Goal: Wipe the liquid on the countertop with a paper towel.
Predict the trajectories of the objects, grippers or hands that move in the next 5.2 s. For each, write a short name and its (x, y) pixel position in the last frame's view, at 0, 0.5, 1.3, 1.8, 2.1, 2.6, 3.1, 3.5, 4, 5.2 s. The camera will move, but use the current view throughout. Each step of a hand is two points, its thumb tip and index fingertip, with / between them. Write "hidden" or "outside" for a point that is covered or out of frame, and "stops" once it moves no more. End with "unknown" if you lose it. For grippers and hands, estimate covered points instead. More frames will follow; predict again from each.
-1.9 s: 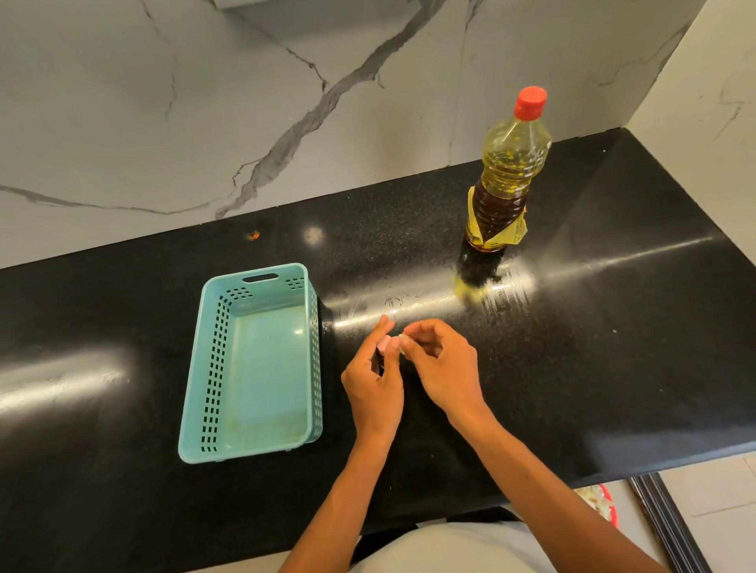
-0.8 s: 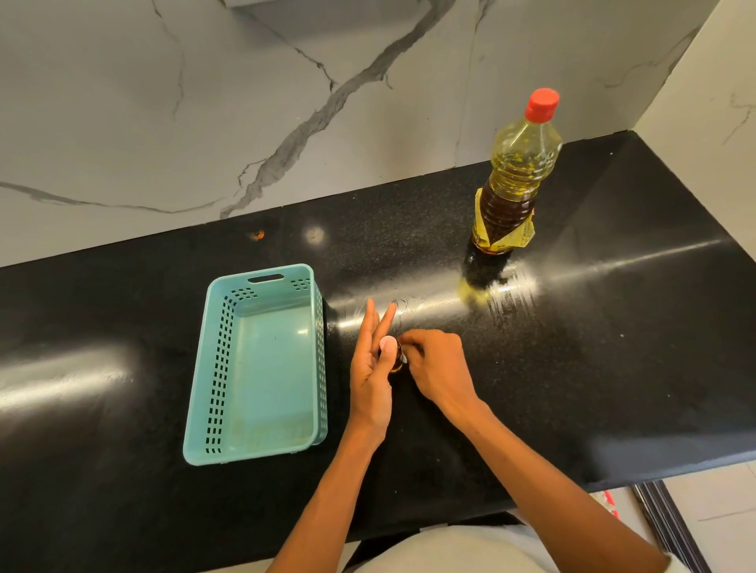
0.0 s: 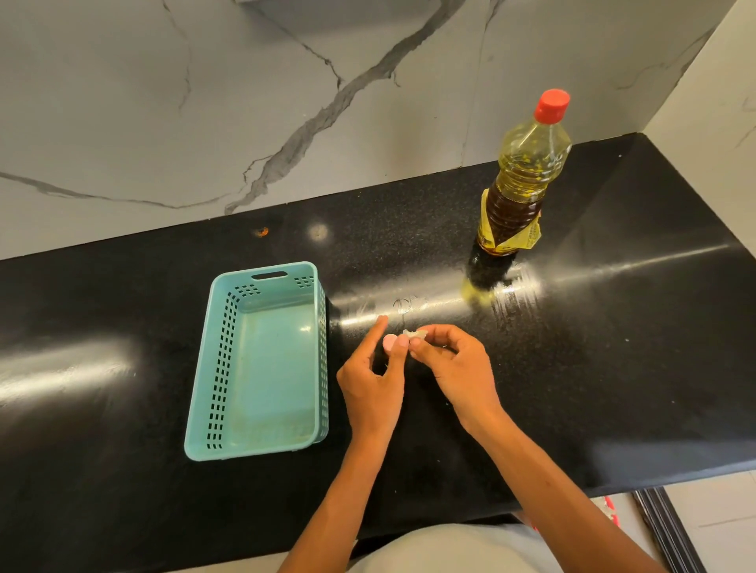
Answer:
small wad of paper towel: (413, 334) (398, 341) (399, 345) (407, 334) (403, 340) (396, 348) (393, 348) (401, 358) (411, 369) hidden
left hand: (398, 338)/(385, 315) (389, 336)/(382, 305) (386, 334)/(386, 302) (383, 331)/(374, 299) (393, 340)/(385, 316) (386, 338)/(389, 313) (383, 339)/(385, 312) (382, 338)/(380, 308) (392, 337)/(381, 317) (388, 346)/(394, 322)
right hand: (413, 341)/(415, 331) (404, 338)/(387, 341) (404, 340)/(388, 330) (410, 332)/(407, 326) (401, 345)/(394, 337) (400, 344)/(388, 343) (397, 340)/(383, 339) (387, 331)/(374, 332) (412, 360)/(405, 349) (400, 349)/(388, 343)

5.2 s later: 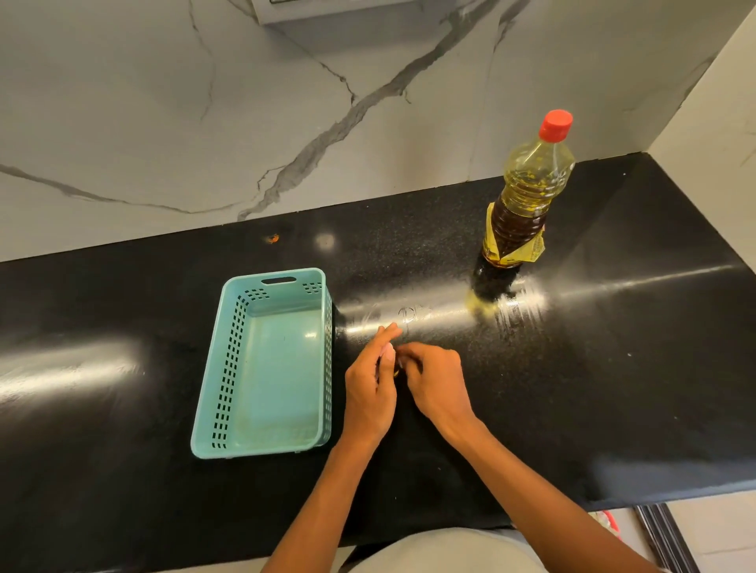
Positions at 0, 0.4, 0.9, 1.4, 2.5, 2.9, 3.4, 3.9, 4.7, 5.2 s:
small oil bottle with pink cap: (392, 363) (387, 361) (399, 304) (396, 249) (393, 243) stops
small wad of paper towel: hidden (410, 365) (431, 372) (509, 372) (452, 351) (416, 330) (392, 353) (386, 342) (375, 326) (351, 300)
left hand: (392, 352)/(398, 329) (388, 356)/(381, 339) (397, 292)/(394, 284) (399, 242)/(394, 236) (385, 396)/(381, 372) (391, 398)/(380, 369) (392, 397)/(374, 362) (389, 394)/(370, 360) (389, 396)/(368, 356) (386, 397)/(360, 358)
right hand: (404, 356)/(392, 350) (409, 364)/(408, 352) (436, 381)/(432, 361) (520, 369)/(514, 360) (459, 361)/(449, 363) (430, 338)/(425, 345) (405, 342)/(415, 347) (410, 331)/(408, 332) (384, 327)/(380, 325) (362, 312)/(359, 311)

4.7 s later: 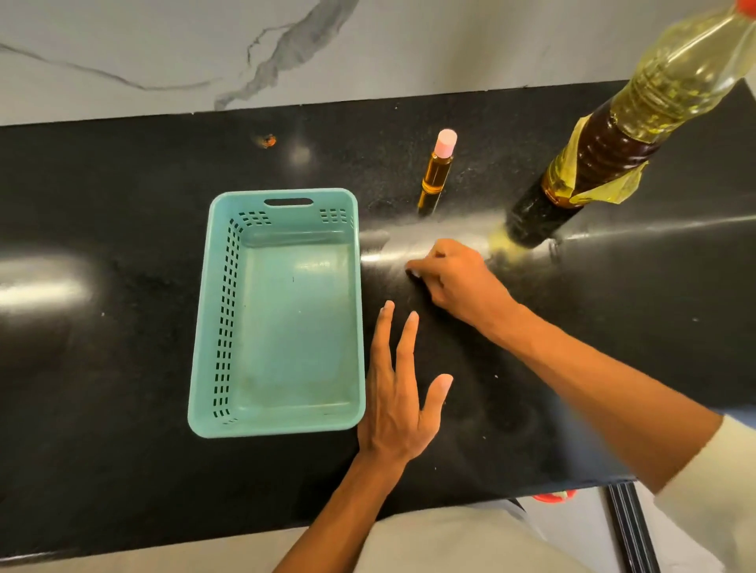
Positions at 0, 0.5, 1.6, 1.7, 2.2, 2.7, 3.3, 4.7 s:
small wad of paper towel: (410, 271) (380, 234) (442, 303) (461, 299) (459, 317) (462, 266) hidden (514, 283)
left hand: (441, 362)/(409, 310) (439, 364)/(401, 312) (450, 366)/(412, 317) (452, 367)/(413, 316) (457, 369)/(413, 317) (465, 371)/(414, 318) (465, 371)/(412, 318) (456, 367)/(413, 315)
right hand: (423, 272)/(415, 268) (394, 252)/(388, 250) (458, 300)/(457, 312) (486, 302)/(486, 306) (480, 331)/(491, 338) (496, 297)/(487, 288) (472, 275)/(460, 269) (516, 315)/(513, 316)

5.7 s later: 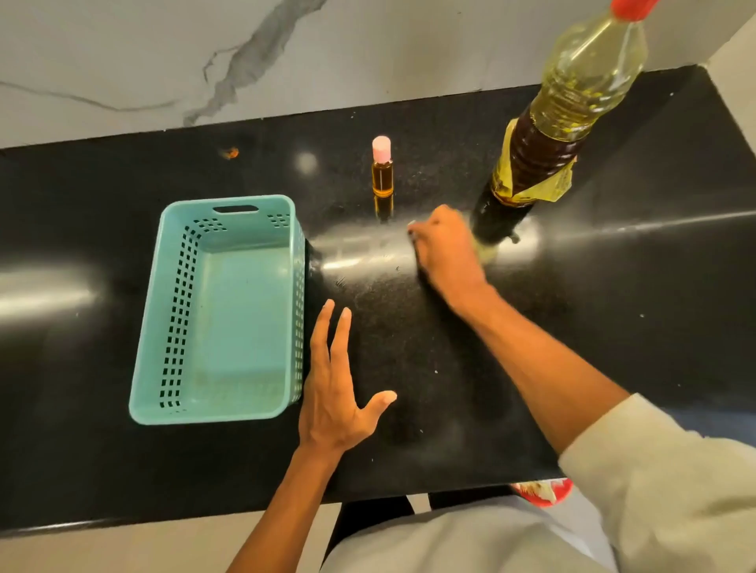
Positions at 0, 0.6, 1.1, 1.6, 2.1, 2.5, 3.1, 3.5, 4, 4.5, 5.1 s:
small wad of paper towel: (412, 227) (323, 283) (362, 296) (471, 289) (403, 389) (513, 322) (405, 302) (529, 266) (454, 347) (440, 383) (398, 330)
right hand: (424, 237)/(423, 239) (345, 306)/(350, 308) (375, 313)/(376, 310) (504, 303)/(496, 292) (386, 420)/(414, 422) (506, 342)/(498, 349) (430, 308)/(425, 300) (539, 266)/(532, 266) (469, 342)/(456, 330) (456, 398)/(440, 384) (419, 349)/(402, 332)

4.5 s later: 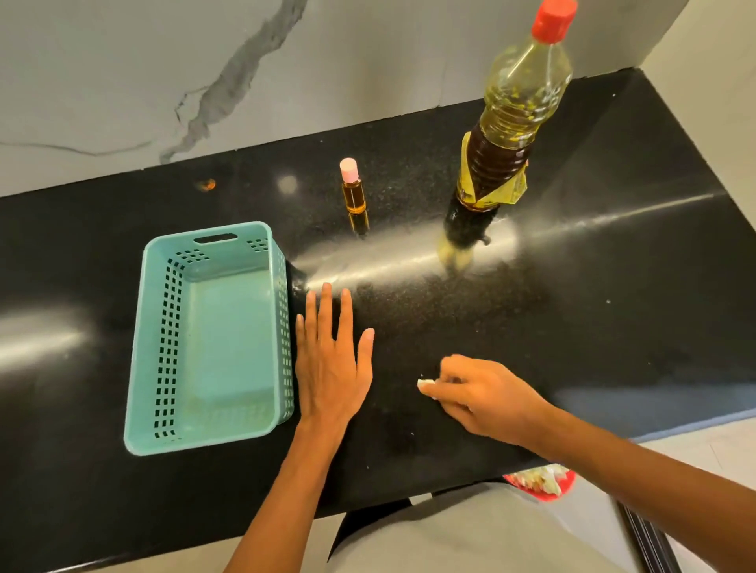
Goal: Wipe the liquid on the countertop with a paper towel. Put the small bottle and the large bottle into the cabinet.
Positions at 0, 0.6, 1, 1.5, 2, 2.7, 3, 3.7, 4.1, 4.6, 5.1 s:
small wad of paper towel: (425, 385) (381, 338) (459, 265) (415, 269) (560, 270) (528, 286) (393, 409) (546, 439) (641, 514) (624, 511) hidden
left hand: (363, 329)/(339, 294) (388, 344)/(356, 292) (362, 340)/(340, 304) (366, 342)/(341, 306) (369, 345)/(350, 308) (370, 347)/(356, 314) (363, 361)/(354, 325) (438, 400)/(439, 353) (601, 504)/(616, 456) (605, 522)/(615, 476) (743, 527)/(745, 496)
right hand: (442, 398)/(425, 386) (403, 355)/(385, 341) (470, 268)/(465, 265) (417, 280)/(407, 270) (572, 275)/(561, 269) (521, 299)/(509, 296) (394, 414)/(383, 409) (572, 461)/(561, 443) (631, 510)/(622, 499) (620, 508)/(620, 500) outside/(748, 484)

